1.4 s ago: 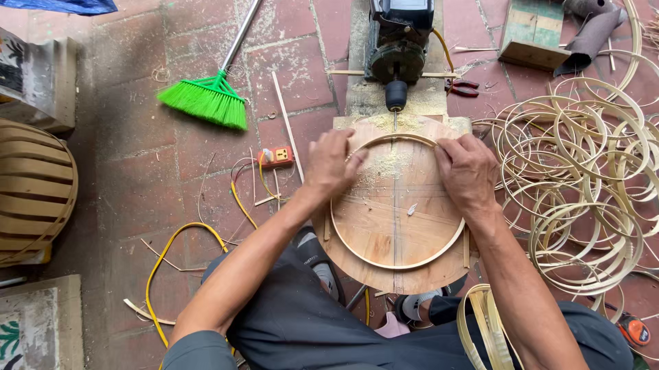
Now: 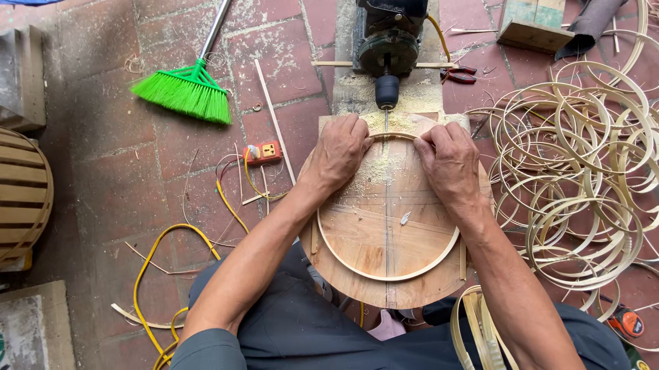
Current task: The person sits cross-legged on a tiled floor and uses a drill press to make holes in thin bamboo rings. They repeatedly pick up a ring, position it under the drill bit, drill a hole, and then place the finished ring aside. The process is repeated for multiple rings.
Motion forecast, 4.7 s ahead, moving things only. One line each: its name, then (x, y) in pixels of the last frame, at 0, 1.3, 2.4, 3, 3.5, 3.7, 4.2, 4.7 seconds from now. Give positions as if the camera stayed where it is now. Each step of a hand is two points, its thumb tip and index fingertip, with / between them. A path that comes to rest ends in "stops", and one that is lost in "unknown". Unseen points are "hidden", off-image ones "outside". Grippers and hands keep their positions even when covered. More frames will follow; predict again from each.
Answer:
thin bamboo ring: (388, 207) (401, 226) (390, 212) (388, 209) (389, 209) (388, 208) (390, 222) (397, 212)
left hand: (372, 140)/(361, 135) (350, 166)/(341, 163) (352, 154)/(341, 152) (352, 151)/(339, 151) (353, 150)/(341, 150) (351, 151)/(340, 151) (350, 153)/(341, 154) (368, 149)/(354, 146)
right hand: (417, 141)/(427, 143) (454, 187)/(464, 170) (429, 158)/(436, 161) (425, 153)/(436, 155) (426, 151)/(437, 155) (427, 150)/(439, 155) (434, 176)/(454, 160) (435, 162)/(443, 149)

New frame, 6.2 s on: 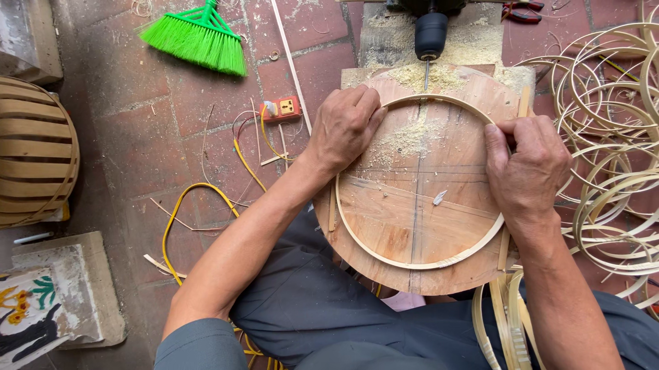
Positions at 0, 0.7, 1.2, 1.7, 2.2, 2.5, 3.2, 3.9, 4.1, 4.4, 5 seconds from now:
thin bamboo ring: (422, 181) (420, 180) (421, 169) (423, 161) (433, 184) (425, 177) (420, 179) (422, 186) (422, 187) (422, 184) (418, 206)
left hand: (383, 110)/(371, 109) (381, 108)/(368, 110) (386, 90)/(372, 91) (392, 78)/(375, 79) (405, 113)/(385, 99) (404, 101)/(383, 92) (387, 105)/(374, 102) (388, 109)/(374, 109) (387, 110)/(373, 111) (389, 107)/(374, 108) (387, 113)/(373, 110)
right hand: (490, 127)/(500, 136) (490, 119)/(500, 127) (489, 102)/(498, 110) (496, 95)/(510, 88) (483, 116)/(492, 111) (499, 138)/(505, 135) (491, 133)/(502, 139) (493, 135)/(503, 143) (492, 137)/(503, 144) (493, 134)/(504, 142) (513, 156)/(512, 149)

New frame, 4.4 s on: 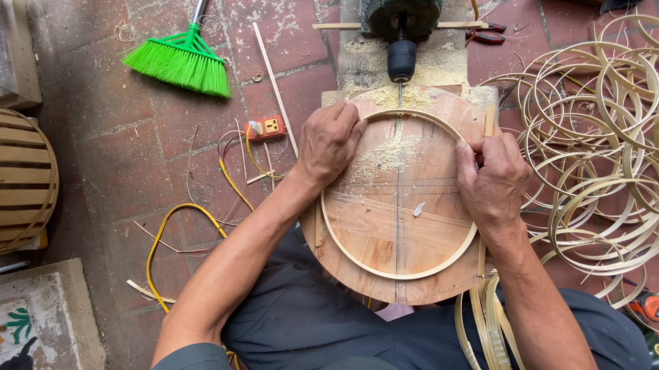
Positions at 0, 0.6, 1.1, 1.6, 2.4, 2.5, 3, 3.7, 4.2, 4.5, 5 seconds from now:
thin bamboo ring: (399, 193) (396, 214) (581, 222) hidden hidden hidden hidden hidden hidden hidden hidden
thin bamboo ring: hidden hidden hidden outside outside (624, 249) (453, 217) (370, 247) (405, 192) (394, 181) (394, 178)
left hand: (365, 122)/(350, 123) (363, 127)/(349, 125) (431, 221)/(434, 193) outside (572, 266)/(619, 234) (500, 202)/(519, 151) (359, 155)/(371, 136) (388, 194)/(402, 191) (365, 130)/(361, 124) (354, 106)/(349, 111) (365, 106)/(356, 105)
right hand: (461, 144)/(471, 151) (479, 164)/(478, 157) (657, 285)/outside outside outside outside (572, 202)/(578, 175) (494, 220)/(516, 184) (450, 133)/(455, 118) (441, 117)/(449, 114) (447, 119)/(457, 122)

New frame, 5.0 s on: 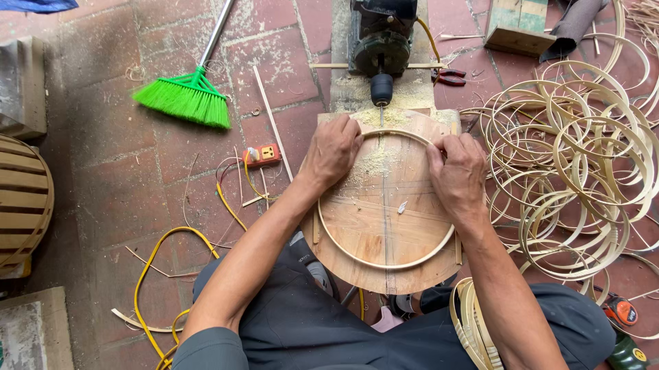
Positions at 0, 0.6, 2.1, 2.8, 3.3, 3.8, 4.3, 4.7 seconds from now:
thin bamboo ring: (387, 198) (386, 199) (388, 215) (388, 198) (387, 207) (386, 206) stops
left hand: (360, 138)/(353, 137) (364, 137)/(353, 133) (360, 152)/(351, 143) (336, 155)/(332, 151) (352, 150)/(338, 147) (356, 148)/(346, 144) (352, 146)/(342, 144) (351, 147)/(342, 145)
right hand: (429, 148)/(437, 151) (423, 144)/(433, 148) (430, 169)/(442, 155) (435, 167)/(441, 154) (438, 167)/(441, 163) (433, 164)/(438, 159) (430, 161)/(436, 161) (428, 155)/(436, 155)

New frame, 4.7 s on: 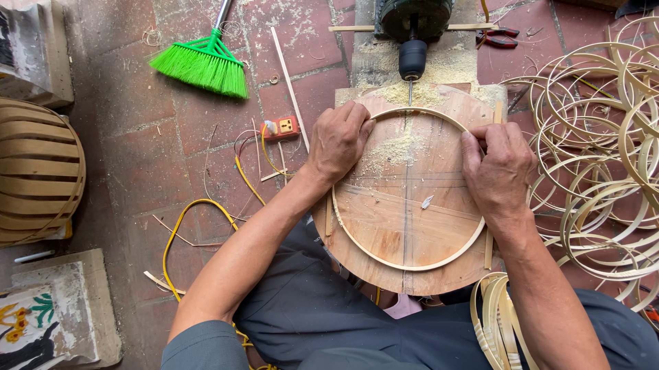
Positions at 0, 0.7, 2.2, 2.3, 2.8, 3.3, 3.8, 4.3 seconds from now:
left hand: (372, 124)/(361, 123) (374, 122)/(361, 123) (376, 129)/(362, 127) (374, 129)/(361, 126) (371, 130)/(359, 127) (380, 126)/(372, 118) (384, 120)/(372, 117) (385, 117)/(373, 116)

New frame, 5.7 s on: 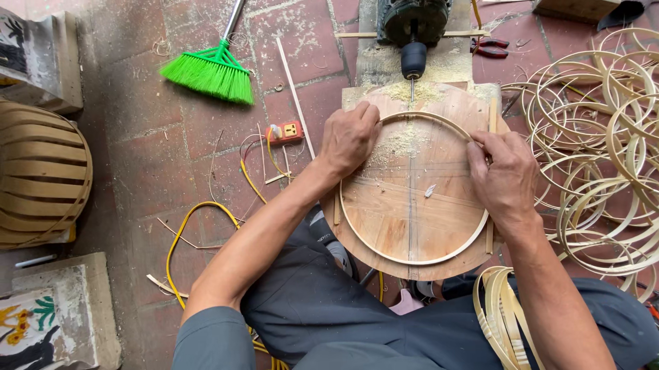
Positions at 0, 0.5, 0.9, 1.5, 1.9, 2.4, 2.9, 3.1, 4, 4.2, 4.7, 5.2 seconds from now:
thin bamboo ring: (414, 187) (409, 180) (409, 180) (410, 181) (409, 181) (411, 208) outside hidden hidden hidden hidden hidden
thin bamboo ring: hidden hidden hidden hidden hidden hidden hidden outside (535, 234) (425, 185) stops
left hand: (377, 120)/(369, 119) (370, 123)/(361, 119) (375, 118)/(368, 117) (379, 115)/(369, 116) (378, 114)/(368, 117) (382, 133)/(368, 133) (478, 286)/(504, 277) outside (465, 158)/(470, 142) (371, 127)/(373, 118) (388, 114)/(387, 108) (399, 118)/(390, 110)
right hand: (472, 147)/(476, 136) (466, 139)/(472, 137) (467, 137)/(476, 140) (467, 137)/(477, 142) (467, 136)/(475, 141) (495, 165)/(484, 161) outside outside outside (490, 142)/(493, 132) (484, 139)/(489, 137) (466, 120)/(471, 114)

